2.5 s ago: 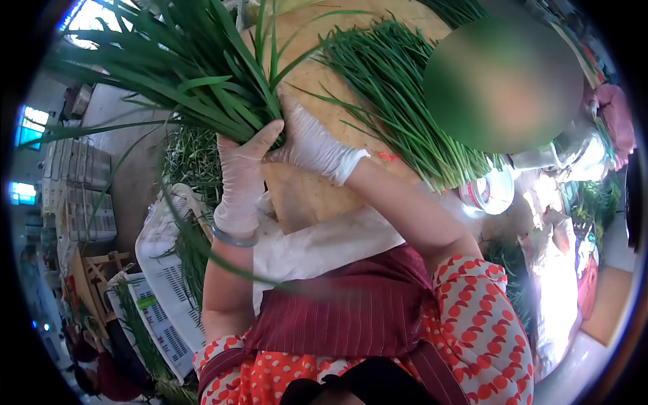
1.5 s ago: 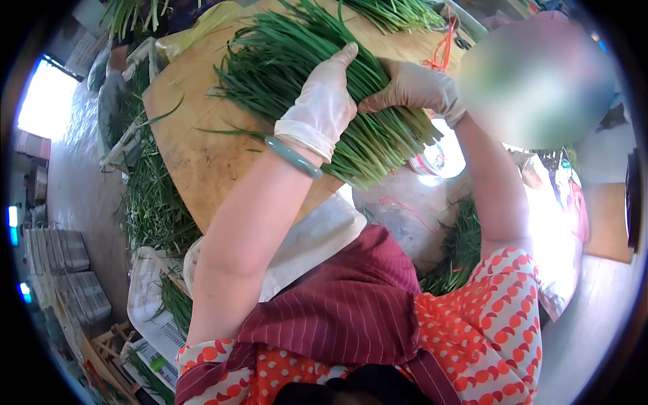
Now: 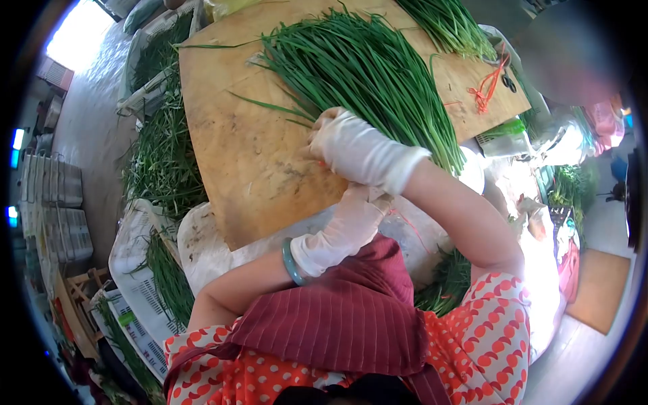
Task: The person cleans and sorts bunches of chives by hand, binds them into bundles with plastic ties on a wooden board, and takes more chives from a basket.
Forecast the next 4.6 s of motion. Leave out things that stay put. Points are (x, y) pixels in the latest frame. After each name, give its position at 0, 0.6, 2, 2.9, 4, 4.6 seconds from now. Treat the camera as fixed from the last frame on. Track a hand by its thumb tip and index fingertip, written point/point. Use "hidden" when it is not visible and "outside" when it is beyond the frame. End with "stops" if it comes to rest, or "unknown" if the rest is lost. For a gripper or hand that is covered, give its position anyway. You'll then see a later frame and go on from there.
bunch of green chives: (364, 86) (358, 90) (364, 86) (391, 85) (391, 95) (391, 95)
red plastic tie: (322, 162) hidden (350, 117) (347, 125) (372, 110) (367, 110)
left hand: (381, 203)/(384, 182) (373, 201)/(376, 177) (221, 142)/(216, 119) (344, 129)/(345, 122) (353, 121)/(355, 118) (350, 124)/(351, 119)
right hand: (333, 156)/(322, 155) (342, 134)/(336, 133) (361, 110)/(346, 103) (363, 109)/(348, 96) (461, 110)/(459, 98) (452, 97)/(448, 95)

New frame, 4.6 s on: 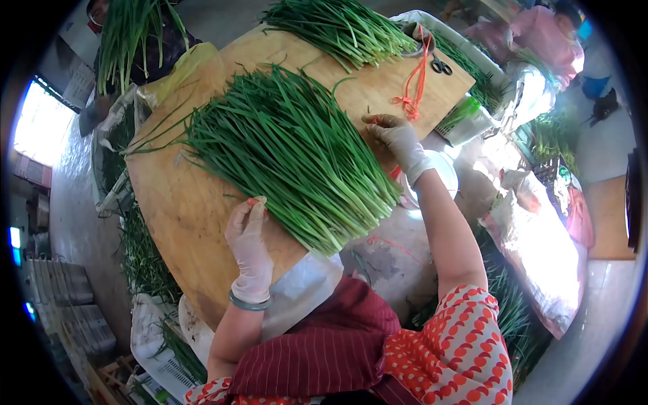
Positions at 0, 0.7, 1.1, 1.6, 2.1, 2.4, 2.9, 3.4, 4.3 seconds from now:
bunch of green chives: (294, 157) (294, 157) (279, 173) (212, 208) (205, 220) (201, 218) (201, 223) (203, 223) (194, 235)
red plastic tie: (254, 201) (254, 204) (238, 197) (210, 240) (199, 271) (197, 270) (175, 249) (180, 247) (181, 255)
left hand: (260, 207)/(260, 201) (258, 208)/(259, 202) (240, 201)/(241, 194) (184, 227)/(187, 222) (175, 247)/(177, 240) (181, 245)/(183, 240) (179, 247)/(183, 247) (184, 249)/(185, 247) (178, 257)/(181, 252)
right hand: (367, 123)/(364, 121) (364, 131)/(362, 132) (329, 155)/(324, 152) (223, 237)/(211, 230) (202, 266)/(199, 261) (199, 263)/(193, 260) (189, 247)/(186, 247) (187, 248)/(190, 245) (185, 254)/(179, 255)

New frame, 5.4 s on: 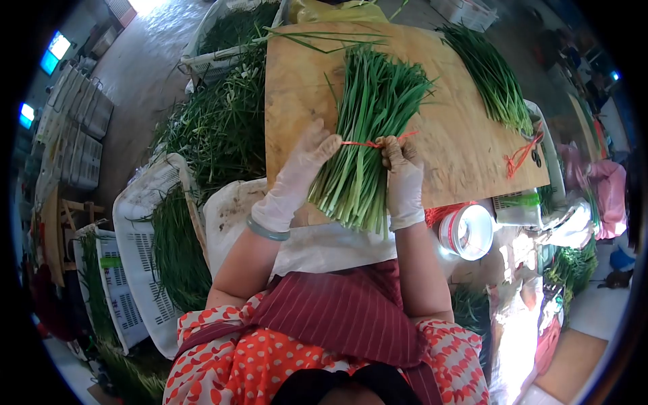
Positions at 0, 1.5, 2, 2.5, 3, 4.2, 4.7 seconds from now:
bunch of green chives: (370, 137) (302, 135) (311, 134) (300, 130) (297, 130) (378, 11) (363, 6)
red plastic tie: (364, 144) (360, 137) (358, 149) (352, 131) (352, 115) (356, 148) (358, 120)
left hand: (348, 147)/(338, 129) (362, 139)/(357, 114) (365, 142)/(359, 118) (353, 148)/(353, 99) (354, 146)/(340, 106) (354, 121)/(325, 63) (343, 95)/(324, 54)
right hand: (384, 138)/(379, 144) (368, 109)/(367, 111) (370, 108)/(372, 111) (378, 123)/(380, 111) (325, 86)/(331, 73) (348, 107)/(351, 89) (354, 97)/(355, 81)

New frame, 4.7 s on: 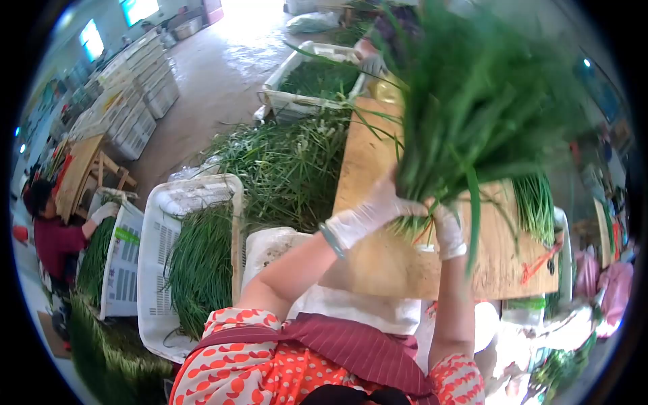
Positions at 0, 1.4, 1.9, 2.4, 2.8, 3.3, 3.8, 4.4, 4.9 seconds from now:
bunch of green chives: (461, 132) (359, 213) (356, 209) (340, 208) (335, 209) (344, 206) (345, 215) (389, 217) (384, 238)
red plastic tie: (427, 223) (395, 239) (398, 231) (410, 228) (398, 221) (401, 237) (400, 233) (412, 233) (397, 224)
left hand: (425, 202)/(420, 161) (381, 248)/(404, 200) (383, 234)/(402, 194) (390, 233)/(401, 196) (389, 232)/(402, 199) (396, 212)/(409, 185) (397, 215)/(404, 188) (399, 226)/(418, 197) (408, 247)/(416, 225)
right hand: (426, 199)/(429, 185) (415, 238)/(416, 202) (414, 238)/(413, 211) (410, 219)/(402, 227) (396, 230)/(397, 229) (404, 243)/(399, 254) (413, 230)/(413, 246) (414, 245)/(408, 246) (414, 281)/(411, 269)

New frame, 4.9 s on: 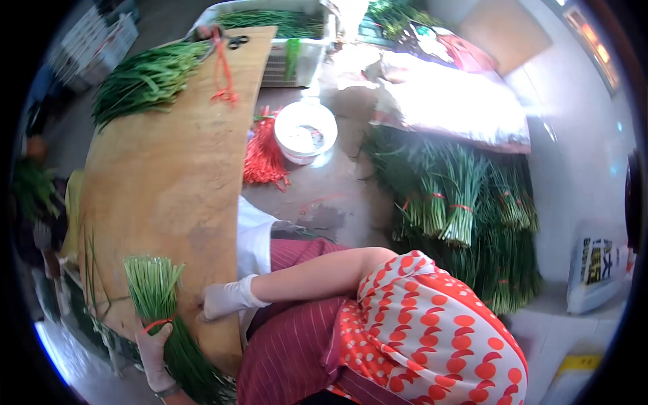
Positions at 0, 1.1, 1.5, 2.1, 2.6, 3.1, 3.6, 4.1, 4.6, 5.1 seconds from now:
bunch of green chives: (172, 339) (460, 187) (457, 192) hidden hidden hidden hidden hidden hidden hidden
bunch of green chives: (147, 81) (147, 81) (147, 81) (147, 81) (147, 81) (147, 81) (147, 81) (147, 81) (145, 85) (137, 97)
red plastic tie: (157, 324) (457, 202) (462, 207) hidden hidden hidden hidden hidden hidden hidden
red plastic tie: (224, 79) (224, 79) (224, 79) (214, 50) (210, 44) (197, 44) (152, 228) stops
grey cloth: (206, 43) (206, 43) (206, 43) (206, 43) (206, 43) (206, 43) (206, 43) (206, 43) (190, 37) (170, 41)
left hand: (169, 326)/(150, 305) (157, 187)/(151, 168) (144, 253)/(136, 239) (159, 357)/(148, 346) (149, 357)/(137, 345) (147, 350)/(133, 335) (142, 317)/(128, 301) (153, 295)/(146, 264) (94, 129)/(112, 142) (114, 87)/(125, 95)
right hand: (200, 323)/(193, 311) (477, 192)/(465, 192) (402, 123)/(398, 123) (203, 90)/(204, 88) (189, 24)/(189, 20) (115, 134)/(112, 133) (183, 109)/(178, 103) (167, 38)/(178, 34) (158, 49)/(169, 38) (122, 94)/(139, 96)

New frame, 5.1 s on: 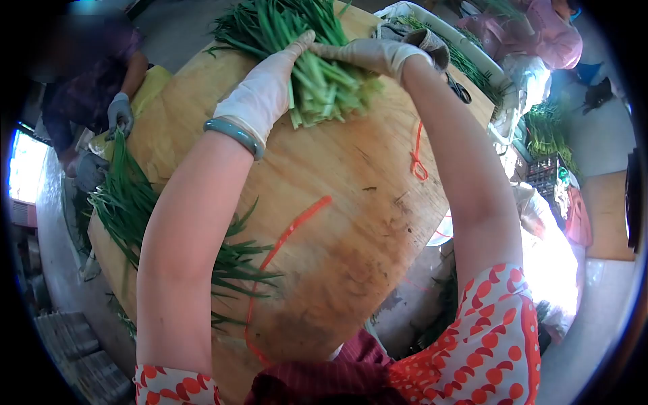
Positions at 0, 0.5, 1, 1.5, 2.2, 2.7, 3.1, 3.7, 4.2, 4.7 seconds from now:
bunch of green chives: (299, 51) (239, 110) (226, 125) (204, 80) (207, 55) (228, 45) (252, 73) (250, 72) (212, 130) (214, 231)
left hand: (307, 32)/(306, 51) (190, 106)/(208, 113) (170, 122)/(199, 122) (132, 100)/(138, 66) (204, 114)/(189, 86) (173, 31)/(191, 31) (235, 61)/(239, 74) (221, 52)/(240, 68) (36, 201)/(88, 144) (246, 333)/(238, 306)
right hand: (309, 53)/(320, 66) (246, 79)/(264, 106) (173, 123)/(187, 145) (118, 119)/(135, 58) (205, 125)/(209, 79) (168, 46)/(194, 32) (244, 70)/(264, 75) (226, 61)/(228, 77) (29, 189)/(77, 168) (255, 342)/(252, 280)

